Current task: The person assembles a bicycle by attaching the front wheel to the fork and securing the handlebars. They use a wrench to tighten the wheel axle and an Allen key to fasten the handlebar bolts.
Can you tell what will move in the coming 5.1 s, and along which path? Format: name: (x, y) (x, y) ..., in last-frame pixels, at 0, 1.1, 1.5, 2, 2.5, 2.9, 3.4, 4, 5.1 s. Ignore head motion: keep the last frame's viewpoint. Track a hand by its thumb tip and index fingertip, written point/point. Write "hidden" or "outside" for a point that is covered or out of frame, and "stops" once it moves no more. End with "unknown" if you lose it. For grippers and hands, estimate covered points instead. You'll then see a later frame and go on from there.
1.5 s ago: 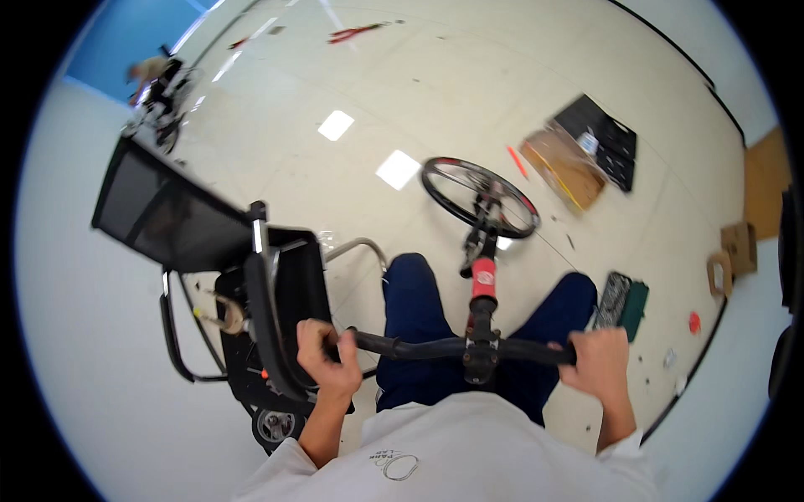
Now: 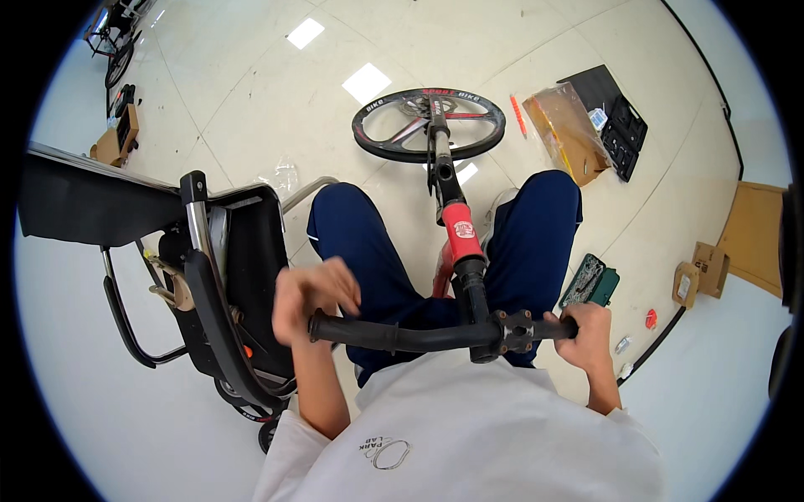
partly assembled red bicycle with black handlebar and front wheel: (461, 232) (466, 255) (463, 260) (468, 252) (467, 251) (456, 254) (463, 264) (468, 271) (457, 262)
left hand: (300, 268)/(331, 287) (419, 102)/(411, 111) (438, 101)/(422, 99) (437, 117)/(419, 109) (428, 120)/(421, 125) (405, 98)/(393, 97) (474, 90)/(463, 82) (514, 112)/(503, 93) (509, 116)/(512, 94)
right hand: (551, 316)/(568, 327) (553, 363)/(568, 373) (557, 377)/(574, 386) (565, 356)/(583, 366) (568, 353)/(585, 359) (559, 360)/(581, 364) (551, 388)/(571, 393) (551, 398)/(567, 401) (526, 391)/(544, 401)

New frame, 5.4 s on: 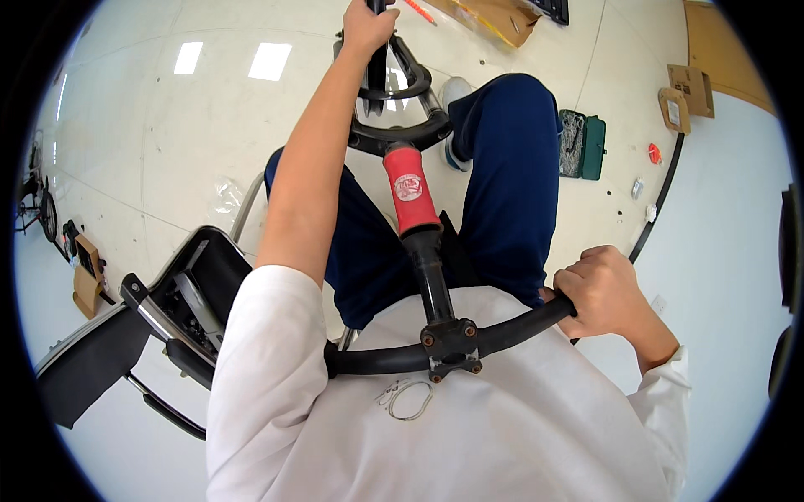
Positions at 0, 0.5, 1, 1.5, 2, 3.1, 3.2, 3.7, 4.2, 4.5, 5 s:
partly assembled red bicycle with black handlebar and front wheel: (410, 191) (398, 179) (394, 187) (400, 173) (381, 167) (395, 161) (393, 165) (392, 162) (408, 151) (405, 155) (395, 151)
left hand: (392, 11)/outside (400, 20)/(354, 4) (343, 28)/(335, 31) (327, 27)/(288, 41) (345, 105)/(309, 101) (332, 126)/(352, 127) (330, 126)/(349, 118) (332, 93)/(331, 110) (348, 72)/(351, 83) (333, 85)/(338, 97) (331, 86)/(344, 93)
right hand: (553, 296)/(580, 299) (542, 287)/(569, 286) (551, 286)/(566, 283) (568, 250)/(582, 246) (564, 226)/(574, 218) (547, 241)/(554, 223) (548, 242)/(555, 226) (571, 267)/(578, 247) (571, 269)/(582, 258) (586, 251)/(588, 240) (575, 250)/(578, 226)

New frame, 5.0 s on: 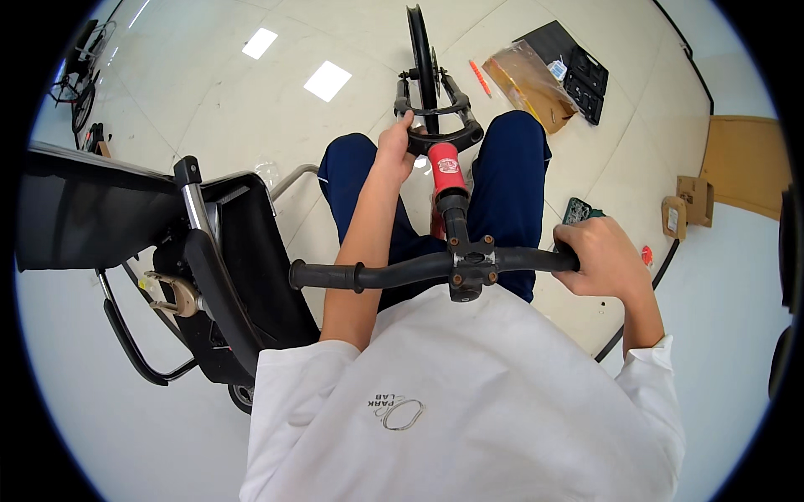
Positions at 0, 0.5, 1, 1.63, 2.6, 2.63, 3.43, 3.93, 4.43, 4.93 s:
partly assembled red bicycle with black handlebar and front wheel: (446, 169) (444, 170) (457, 173) (466, 180) (458, 174) (459, 171) (424, 175) (432, 172) (438, 175) (425, 185)
left hand: (409, 110)/(415, 120) (431, 194)/(441, 181) (459, 257)/(458, 234) (460, 211)/(491, 216) (484, 270)/(506, 264) (485, 271)/(507, 265) (468, 270)/(490, 253) (447, 183)/(460, 203) (475, 189)/(451, 212) (474, 182)/(475, 201)
right hand: (564, 270)/(569, 251) (503, 284)/(495, 238) (538, 311)/(532, 247) (550, 300)/(558, 285) (559, 262)/(564, 261) (556, 267)/(561, 267) (538, 233)/(537, 217) (496, 293)/(491, 284) (514, 277)/(521, 272) (509, 273)/(499, 217)

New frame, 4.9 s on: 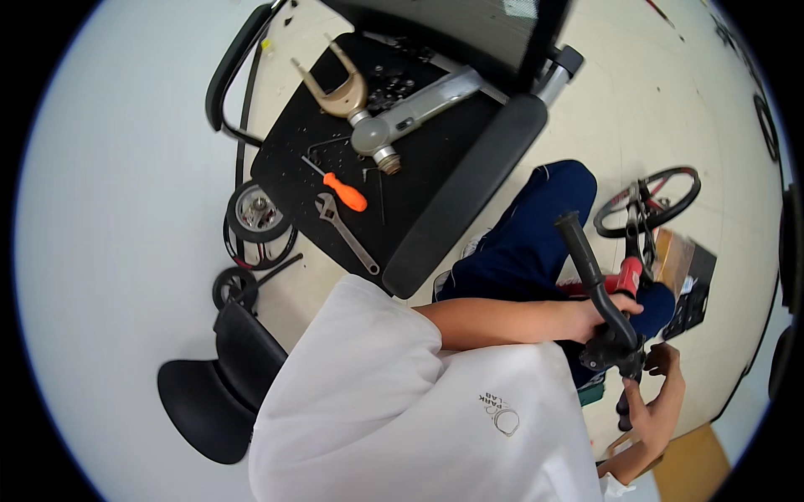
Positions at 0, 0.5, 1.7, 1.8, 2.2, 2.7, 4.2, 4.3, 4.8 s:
partly assembled red bicycle with black handlebar and front wheel: (628, 279) (631, 279) (650, 291) (656, 289) (681, 301) (678, 293) (652, 288) stops
black Allen key: (329, 142) (329, 142) hidden hidden (618, 261) (647, 390) (594, 377) stops
left hand: (640, 306)/(627, 315) (441, 403)/(479, 387) (269, 149)/(266, 143) (255, 134)/(254, 131) (492, 162)/(534, 160) (635, 372)/(662, 362) (614, 352)/(626, 327) stops
right hand: (629, 381)/(656, 349) (620, 370)/(646, 334) (615, 362)/(626, 345) (618, 357)/(628, 336) (662, 357)/(680, 337) (618, 392)/(627, 386) (573, 373)/(584, 371) (565, 368)/(575, 367) (569, 371)/(565, 369)

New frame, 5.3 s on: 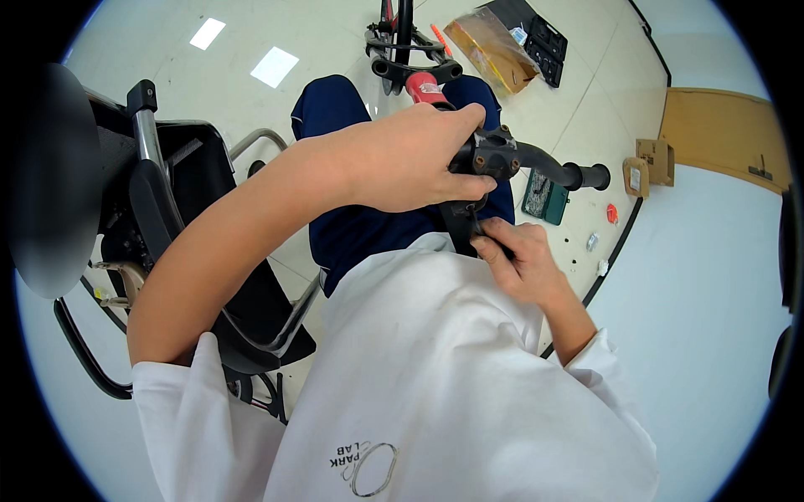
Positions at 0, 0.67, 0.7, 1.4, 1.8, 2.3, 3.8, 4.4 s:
partly assembled red bicycle with black handlebar and front wheel: (426, 90) (432, 89) (431, 90) (440, 93) (455, 88) (430, 71) (407, 87) (411, 85)
black Allen key: (476, 226) (482, 239) (476, 242) (470, 233) (408, 248) (455, 238) (419, 100) hidden
left hand: (481, 186)/(457, 143) (483, 188)/(459, 144) (481, 187)/(459, 144) (498, 192)/(456, 157) (486, 183)/(459, 140) (476, 182)/(454, 135) (463, 188)/(441, 143) (469, 201)/(434, 158)
right hand: (473, 244)/(473, 237) (474, 245)/(478, 241) (469, 245)/(473, 242) (457, 249)/(452, 189) (415, 215)/(384, 170) (386, 234)/(367, 240) (425, 106)/(395, 126) (416, 104)/(396, 132)

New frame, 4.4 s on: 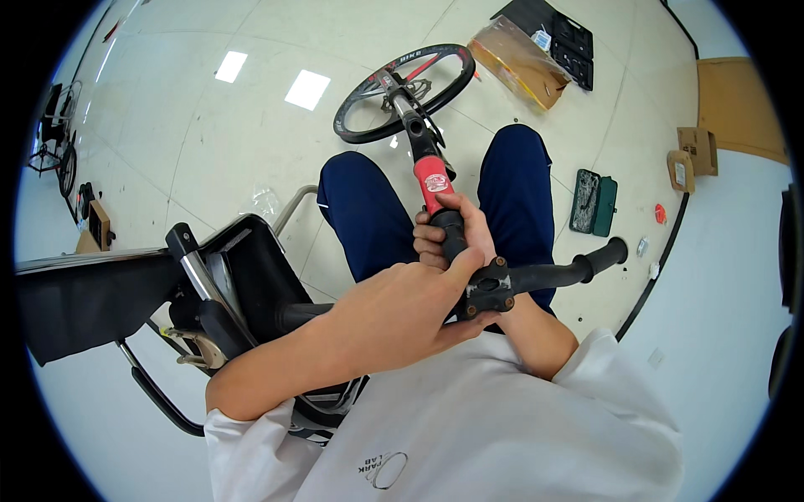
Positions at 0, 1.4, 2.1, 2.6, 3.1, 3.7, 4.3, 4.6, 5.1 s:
partly assembled red bicycle with black handlebar and front wheel: (435, 184) (439, 203) (434, 211) (436, 213) (427, 215) (433, 214) (429, 213) (428, 219) (420, 211)
black Allen key: hidden (472, 312) (477, 311) (476, 300) (474, 321) (487, 311) (492, 309) (487, 311) (474, 305)
left hand: (489, 323)/(459, 281) (472, 292)/(461, 254) (481, 289)/(463, 253) (482, 283)/(462, 247) (482, 288)/(461, 252) (488, 293)/(466, 256) (487, 290)/(466, 244) (492, 294)/(470, 251) (486, 285)/(453, 252)
right hand: (444, 189)/(429, 221) (470, 323)/(472, 318) (465, 319)/(475, 315) (479, 312)/(493, 312) (494, 325)/(509, 324) (481, 322)/(484, 317) (477, 315)/(480, 313) (472, 315)/(477, 312) (464, 311)/(473, 308)

